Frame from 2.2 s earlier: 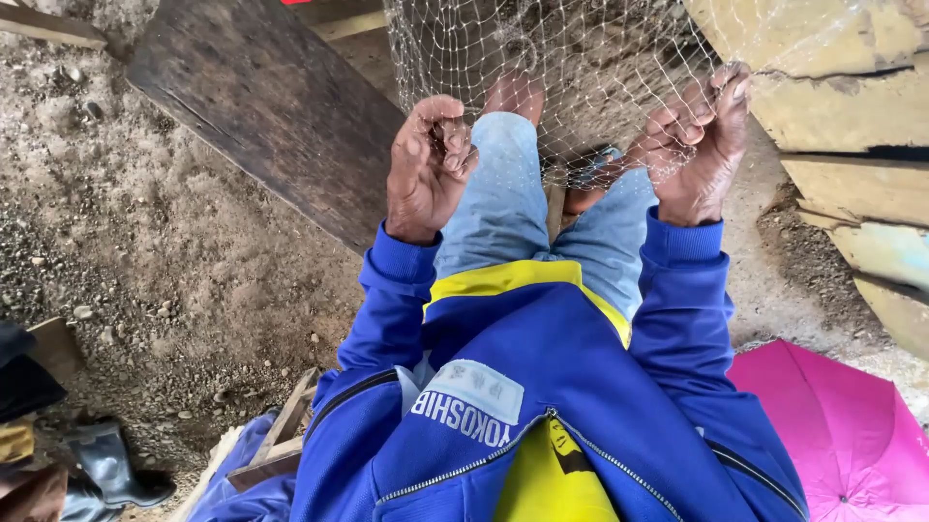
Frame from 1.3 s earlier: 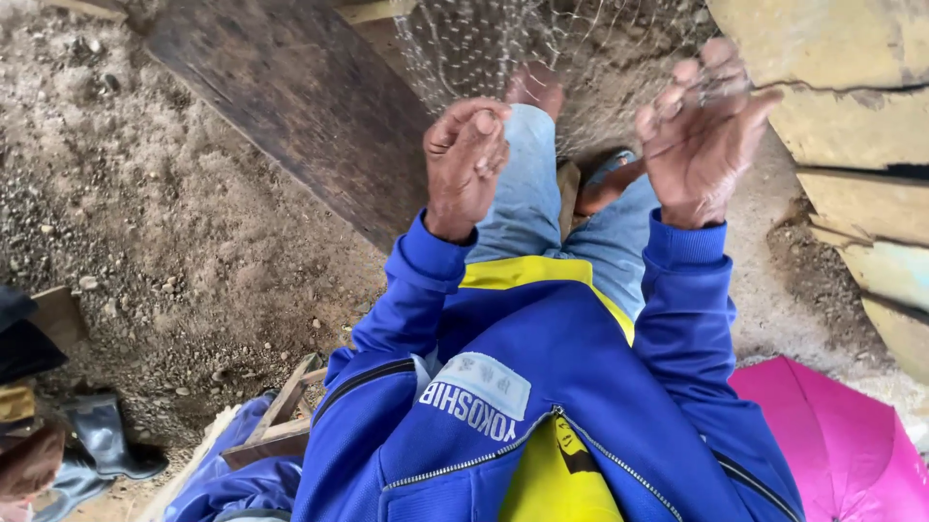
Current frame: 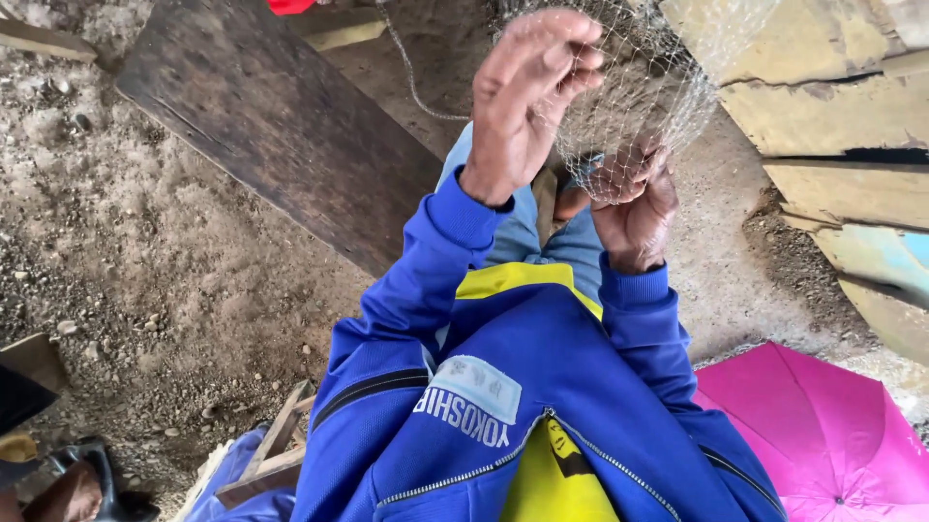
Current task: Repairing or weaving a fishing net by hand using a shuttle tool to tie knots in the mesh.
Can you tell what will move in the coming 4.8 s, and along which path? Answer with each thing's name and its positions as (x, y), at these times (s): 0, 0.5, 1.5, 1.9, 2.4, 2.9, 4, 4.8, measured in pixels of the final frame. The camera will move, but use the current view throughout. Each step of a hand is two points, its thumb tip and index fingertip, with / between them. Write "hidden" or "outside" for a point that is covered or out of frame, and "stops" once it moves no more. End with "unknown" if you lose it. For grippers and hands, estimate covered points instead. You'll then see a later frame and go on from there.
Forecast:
clear nylon fishing net: (631, 80) (623, 72) (570, 93) (572, 97) (574, 100) (582, 99) stops
left hand: (564, 55)/(578, 32) (514, 1)/(533, 6) (450, 88)/(463, 101) (447, 89)/(456, 101) (462, 89)/(479, 99) (496, 99)/(512, 97) (488, 90)/(508, 76) (499, 98)/(518, 84)
right hand: (655, 170)/(647, 149) (681, 168)/(671, 146) (681, 127)/(674, 120) (671, 132)/(662, 113) (674, 133)/(666, 118) (673, 130)/(679, 116) (668, 126)/(664, 120) (668, 128)/(664, 138)

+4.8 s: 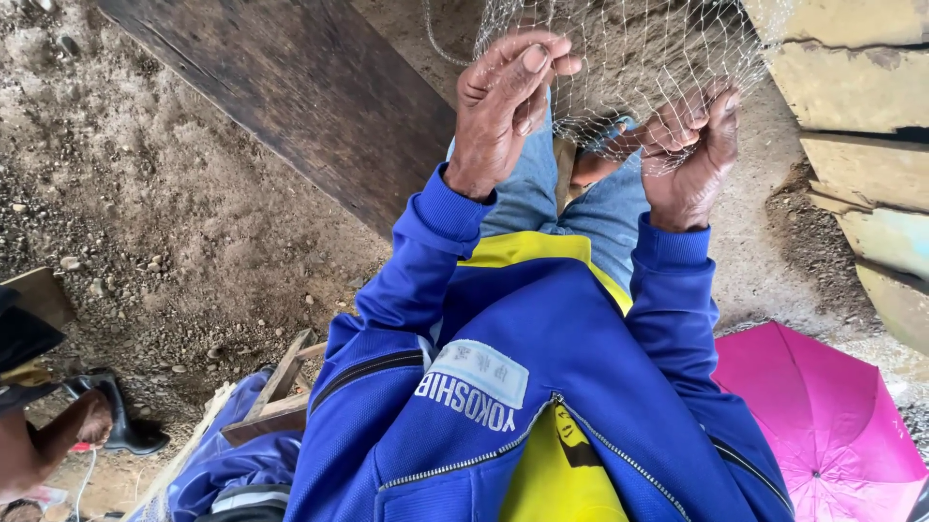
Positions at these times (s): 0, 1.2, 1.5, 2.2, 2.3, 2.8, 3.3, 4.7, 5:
clear nylon fishing net: (631, 70) (628, 67) (632, 68) (650, 70) (652, 67) (657, 56) (647, 69) (612, 66) (603, 66)
left hand: (537, 60)/(561, 44) (564, 73)/(571, 70) (579, 78)/(583, 64) (605, 65)/(609, 62) (612, 69)/(615, 66) (611, 75)/(616, 71) (604, 80)/(611, 79) (572, 86)/(578, 88) (580, 108)/(583, 106)
right hand: (719, 103)/(712, 114) (715, 112)/(708, 96) (716, 113)/(705, 90) (719, 116)/(706, 96) (740, 123)/(709, 88) (668, 132)/(670, 126) (690, 117)/(712, 93) (619, 134)/(611, 129) (604, 142)/(591, 137)

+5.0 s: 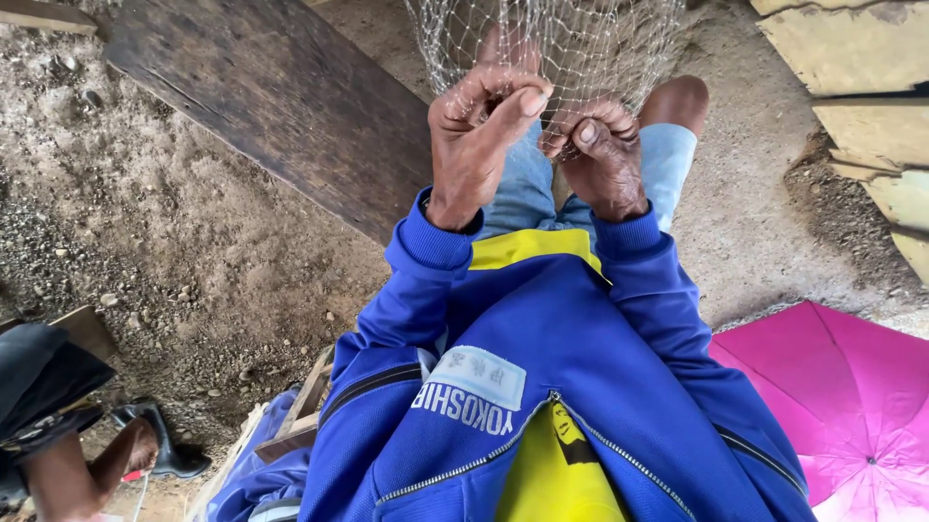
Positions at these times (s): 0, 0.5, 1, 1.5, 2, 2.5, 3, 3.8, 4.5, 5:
clear nylon fishing net: (563, 55) (507, 46) (558, 44) (571, 64) (570, 75) (576, 77) (580, 82) (582, 84) (592, 83) (596, 80)
left hand: (538, 98)/(542, 96) (496, 105)/(498, 102) (493, 77)/(501, 56) (501, 79)/(514, 75) (517, 98)/(527, 96) (516, 93)/(532, 89) (522, 88)/(552, 84) (537, 102)/(552, 93) (567, 96)/(571, 86) (571, 100)/(574, 87)
right hand: (580, 130)/(568, 127) (743, 16)/outside (616, 89)/(599, 90) (628, 107)/(605, 113) (617, 120)/(594, 123) (619, 132)/(597, 130) (627, 134)/(606, 134) (628, 138)/(606, 144) (624, 139)/(602, 156) (613, 145)/(593, 144)

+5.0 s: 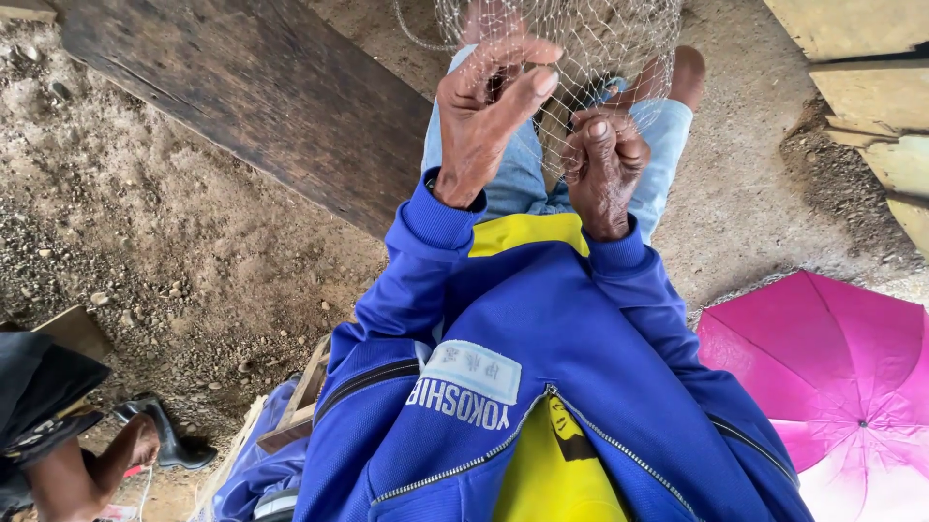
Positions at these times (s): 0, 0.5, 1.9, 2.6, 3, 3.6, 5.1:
clear nylon fishing net: (578, 55) (581, 54) (461, 30) (578, 62) (591, 62) (594, 65) (603, 69)
left hand: (549, 79)/(552, 65) (561, 79)/(567, 58) (377, 95)/(398, 88) (495, 82)/(498, 59) (507, 80)/(522, 71) (510, 77)/(528, 65) (569, 88)/(568, 88)
right hand: (599, 123)/(579, 123) (593, 128)/(574, 131) (572, 23)/(561, 26) (632, 104)/(620, 101) (640, 110)/(643, 110) (645, 112)/(640, 131) (630, 127)/(621, 133)

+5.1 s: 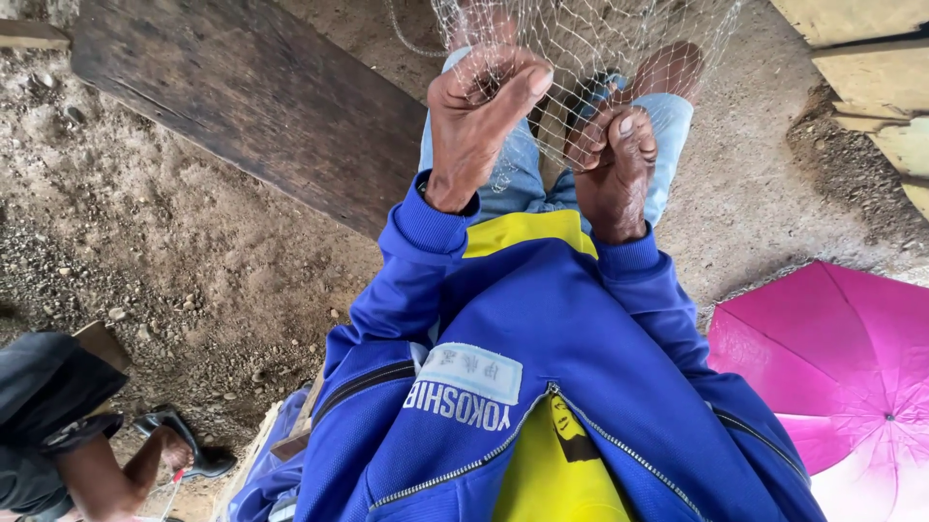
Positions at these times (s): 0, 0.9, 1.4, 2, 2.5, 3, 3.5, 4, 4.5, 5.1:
clear nylon fishing net: (584, 61) (561, 59) (520, 49) (432, 41) (476, 28) (549, 53) (546, 58) (557, 55) (551, 63) (563, 69)
left hand: (545, 80)/(546, 81) (526, 83)/(526, 69) (459, 77)/(481, 65) (416, 100)/(445, 106) (413, 86)/(438, 91) (482, 86)/(496, 82) (484, 94)/(499, 80) (493, 89)/(503, 69) (491, 84)/(506, 71) (502, 83)/(517, 84)
right hand: (617, 119)/(609, 126) (596, 125)/(586, 138) (566, 113)/(555, 125) outside/(487, 30) outside (667, 79)/(642, 70) (616, 99)/(602, 99) (606, 111)/(589, 111) (610, 107)/(591, 111) (619, 108)/(597, 114)

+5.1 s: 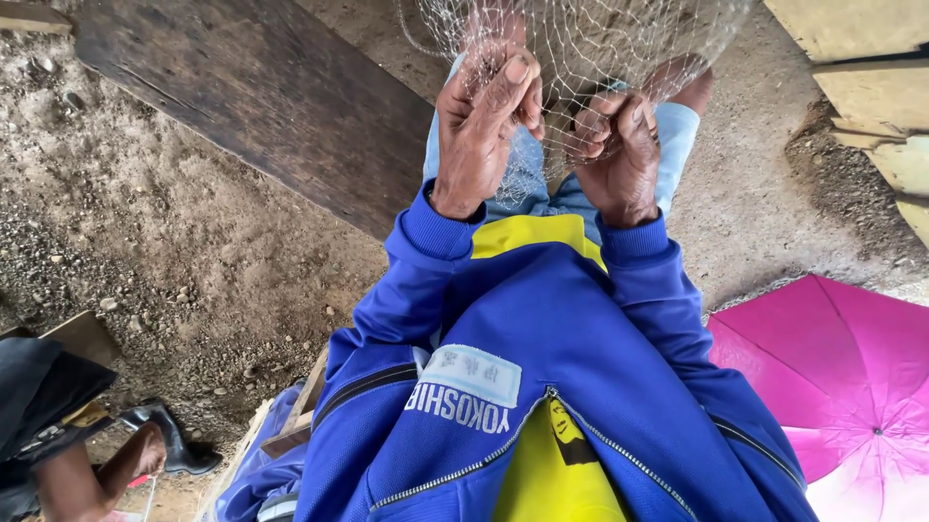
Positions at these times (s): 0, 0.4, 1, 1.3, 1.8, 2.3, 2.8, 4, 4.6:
left hand: (521, 71)/(535, 73) (527, 68)/(538, 70) (532, 66)/(548, 60) (537, 72)/(555, 62) (543, 77)/(557, 66) (540, 71)/(550, 66) stops

